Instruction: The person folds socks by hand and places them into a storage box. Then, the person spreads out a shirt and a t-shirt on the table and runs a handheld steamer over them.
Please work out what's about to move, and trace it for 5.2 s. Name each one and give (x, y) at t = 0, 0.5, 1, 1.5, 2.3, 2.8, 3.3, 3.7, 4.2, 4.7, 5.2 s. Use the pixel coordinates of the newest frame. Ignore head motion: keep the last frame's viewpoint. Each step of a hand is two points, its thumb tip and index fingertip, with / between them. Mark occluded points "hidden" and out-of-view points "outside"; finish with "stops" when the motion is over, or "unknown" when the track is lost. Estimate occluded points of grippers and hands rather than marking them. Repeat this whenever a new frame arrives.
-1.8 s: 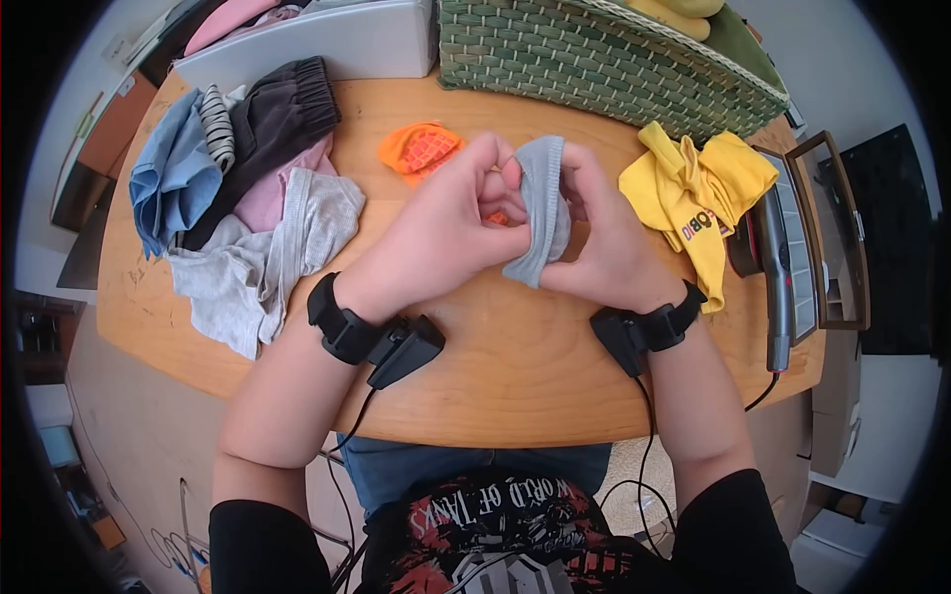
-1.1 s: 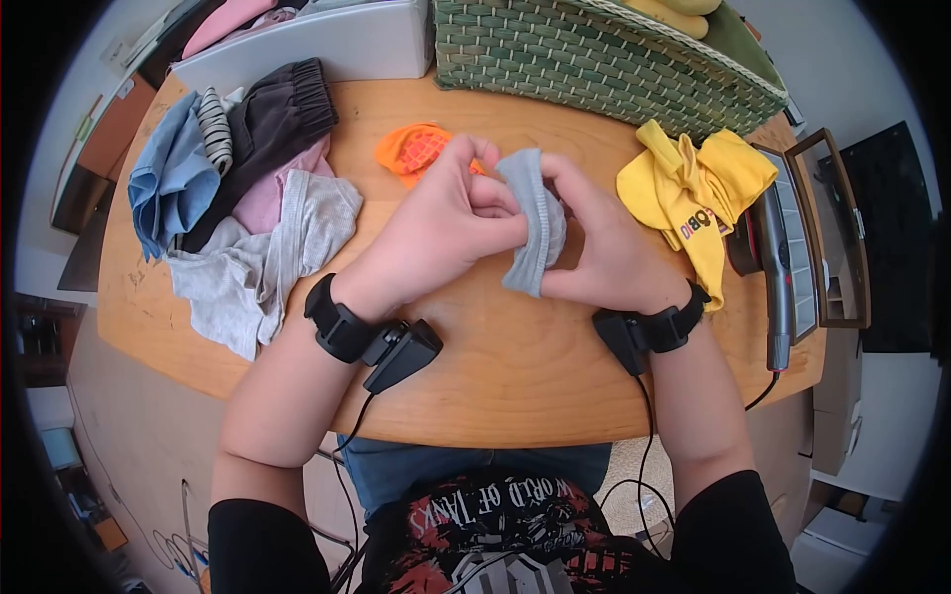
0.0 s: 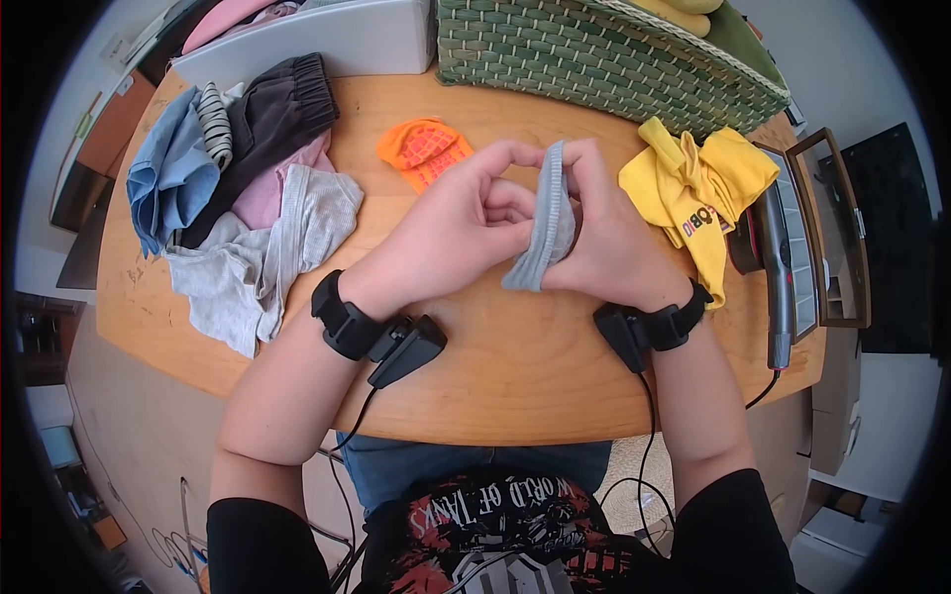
gray sock: (547, 218) (541, 218) (543, 218) (526, 176) (536, 170) (538, 189) (560, 187) (554, 200) (562, 196) (538, 175) (499, 175)
left hand: (546, 226)/(552, 167) (539, 227)/(548, 149) (536, 216)/(531, 159) (516, 168)/(511, 125) (498, 180)/(506, 137) (498, 197)/(515, 177) (513, 194)/(511, 185) (508, 197)/(508, 195) (507, 199)/(507, 200) (515, 192)/(511, 169) (523, 190)/(523, 173)
right hand: (524, 262)/(547, 170) (528, 265)/(539, 179) (524, 255)/(545, 159) (538, 225)/(554, 157) (550, 203)/(549, 143) (567, 196)/(555, 159) (551, 189)/(544, 164) (541, 208)/(537, 177) (552, 198)/(543, 173) (556, 181)/(560, 151) (556, 183)/(553, 161)

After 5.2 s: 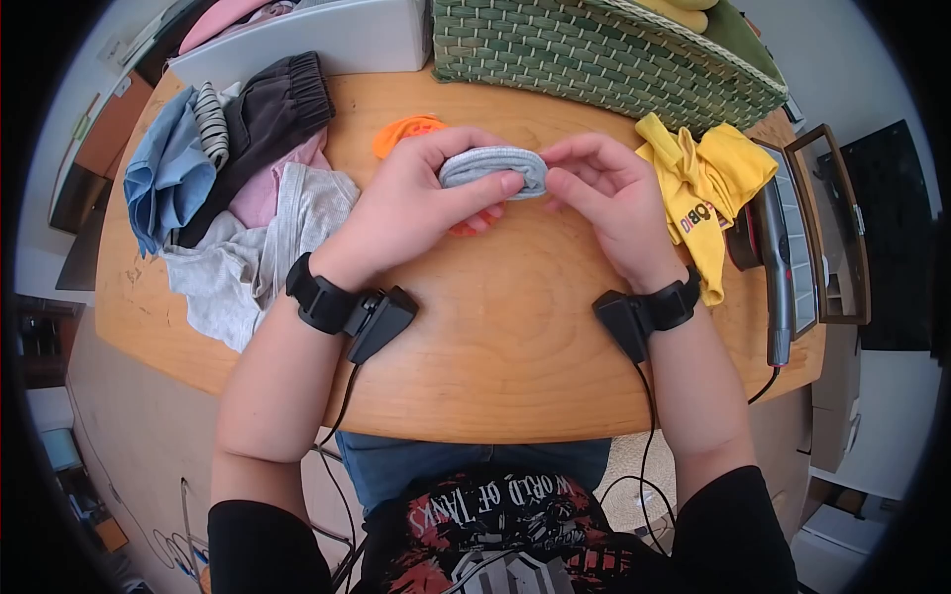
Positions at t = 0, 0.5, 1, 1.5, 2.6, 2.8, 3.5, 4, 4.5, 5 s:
left hand: (518, 186)/(519, 169) (524, 193)/(519, 177) (534, 202)/(527, 182) (524, 202)/(516, 191) (527, 188)/(520, 179) (529, 190)/(523, 181) (526, 195)/(520, 180) (511, 181)/(515, 174) (505, 182)/(511, 169) (521, 190)/(523, 173)
right hand: (551, 179)/(549, 157) (542, 195)/(547, 174) (551, 183)/(564, 175) (540, 203)/(557, 173) (565, 184)/(559, 158) (559, 190)/(558, 155) (539, 196)/(547, 174) (548, 187)/(561, 171) (549, 192)/(558, 171) (549, 188)/(548, 160)

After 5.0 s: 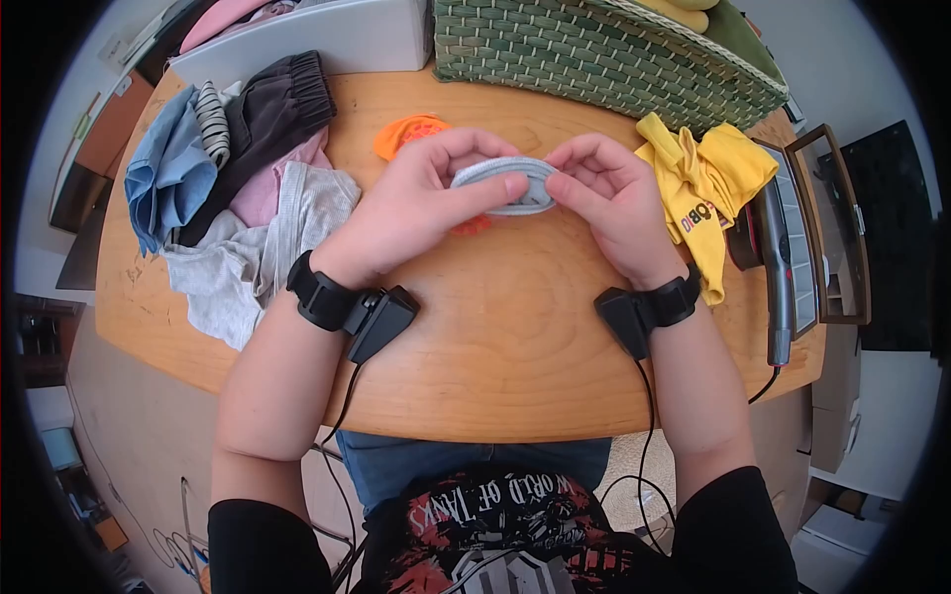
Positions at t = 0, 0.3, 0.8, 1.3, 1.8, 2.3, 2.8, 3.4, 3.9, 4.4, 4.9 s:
gray sock: (507, 183) (498, 182) (519, 172) (526, 168) (528, 170) (529, 170) (530, 164) (526, 162) (525, 159) (532, 170) (525, 150)
left hand: (522, 189)/(524, 172) (515, 181)/(518, 165) (513, 172)/(517, 154) (516, 170)/(522, 140) (511, 185)/(517, 155) (519, 202)/(527, 153) (511, 186)/(518, 154) (514, 173)/(518, 134) (502, 162)/(505, 135) (511, 176)/(520, 149) (501, 158)/(505, 137)
right hand: (550, 187)/(549, 159) (538, 195)/(536, 163) (552, 187)/(551, 145) (540, 204)/(547, 141) (553, 195)/(554, 158) (553, 193)/(560, 134) (552, 192)/(556, 148) (560, 179)/(556, 132) (567, 159)/(560, 131) (557, 167)/(546, 145) (561, 159)/(556, 132)

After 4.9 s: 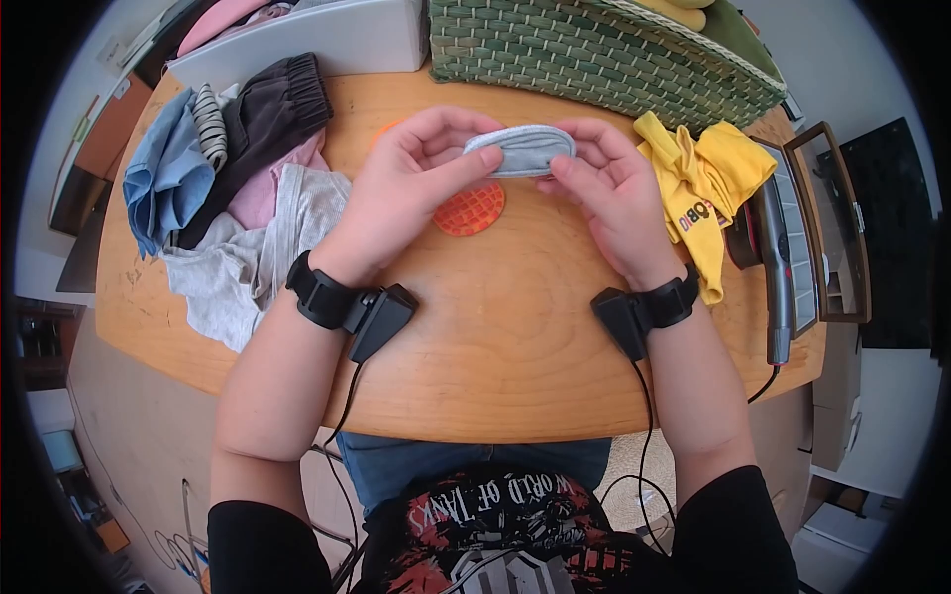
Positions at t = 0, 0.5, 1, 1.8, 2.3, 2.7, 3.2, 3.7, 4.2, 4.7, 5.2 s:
gray sock: (520, 150) (497, 178) (528, 164) (516, 165) (378, 9) outside outside outside outside hidden hidden
orange sock with red grips: (456, 187) (456, 187) (456, 187) (456, 187) (456, 187) (456, 187) (456, 187) (456, 187) (504, 197) (528, 160) (546, 146)
left hand: (496, 159)/(500, 137) (509, 181)/(514, 163) (505, 172)/(510, 147) (501, 181)/(503, 138) (347, 4)/(358, 8) outside outside (419, 143)/(384, 110) (478, 168)/(496, 142) (465, 142)/(492, 135) (448, 113)/(485, 118)
right hand: (556, 158)/(551, 132) (537, 196)/(534, 156) (560, 169)/(549, 143) (558, 160)/(542, 143) (565, 146)/(543, 149) (559, 155)/(544, 160) unknown

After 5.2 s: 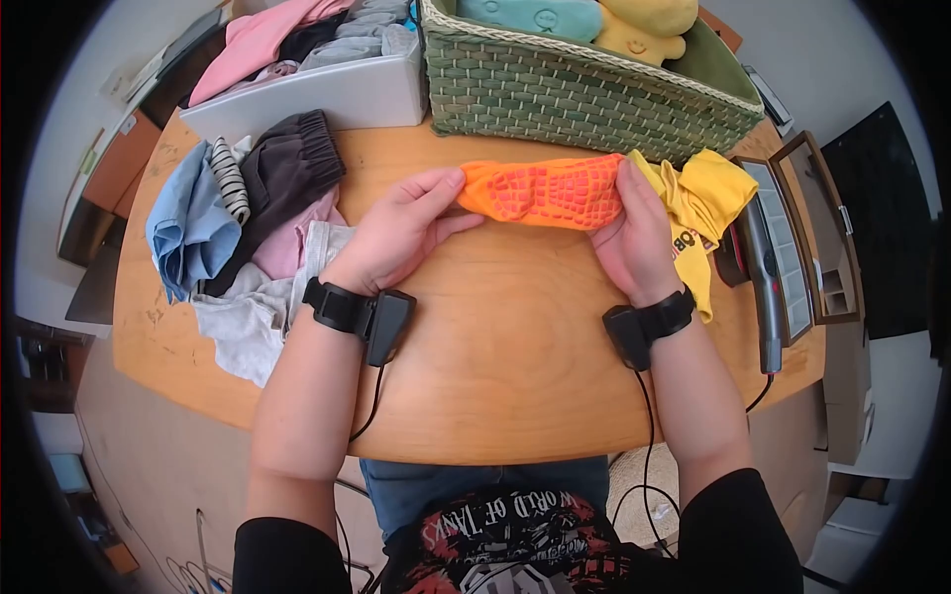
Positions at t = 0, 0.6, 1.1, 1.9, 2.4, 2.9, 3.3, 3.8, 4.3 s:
orange sock with red grips: (541, 193) (535, 202) (515, 176) (515, 190) (514, 207) stops
left hand: (451, 173)/(484, 173) (449, 192)/(495, 176) (423, 153)/(462, 145) (473, 172)/(521, 173) (495, 200)/(521, 181) (507, 223)/(525, 192) (513, 232)/(531, 201) (520, 256)/(535, 207) (515, 234)/(532, 200)
right hand: (626, 164)/(598, 158) (621, 166)/(591, 164) (611, 179)/(596, 165) (558, 236)/(537, 187) (542, 255)/(538, 226) (535, 263)/(533, 238) (540, 242)/(546, 223) (537, 245)/(550, 236) (545, 220)/(560, 191)

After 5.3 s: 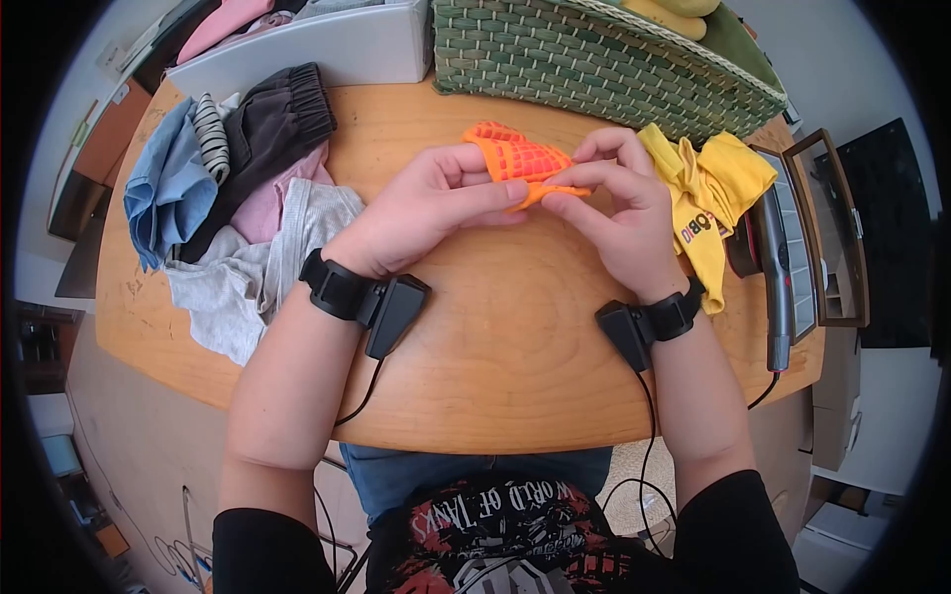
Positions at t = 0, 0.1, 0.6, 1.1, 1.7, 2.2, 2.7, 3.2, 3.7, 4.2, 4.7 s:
left hand: (520, 189)/(543, 170) (520, 194)/(543, 175) (532, 225)/(550, 188) (525, 194)/(546, 187) (523, 187)/(541, 188) (517, 181)/(531, 179) (517, 186)/(534, 161) (524, 192)/(538, 149) (528, 196)/(543, 153) (525, 191)/(541, 154) (521, 183)/(533, 150)
right hand: (549, 203)/(557, 183) (547, 207)/(554, 187) (544, 212)/(563, 199) (547, 196)/(545, 175) (558, 194)/(555, 171) (548, 210)/(547, 175) (549, 200)/(550, 179) (553, 194)/(551, 177) (557, 181)/(569, 159) (557, 183)/(553, 162) (560, 179)/(568, 160)

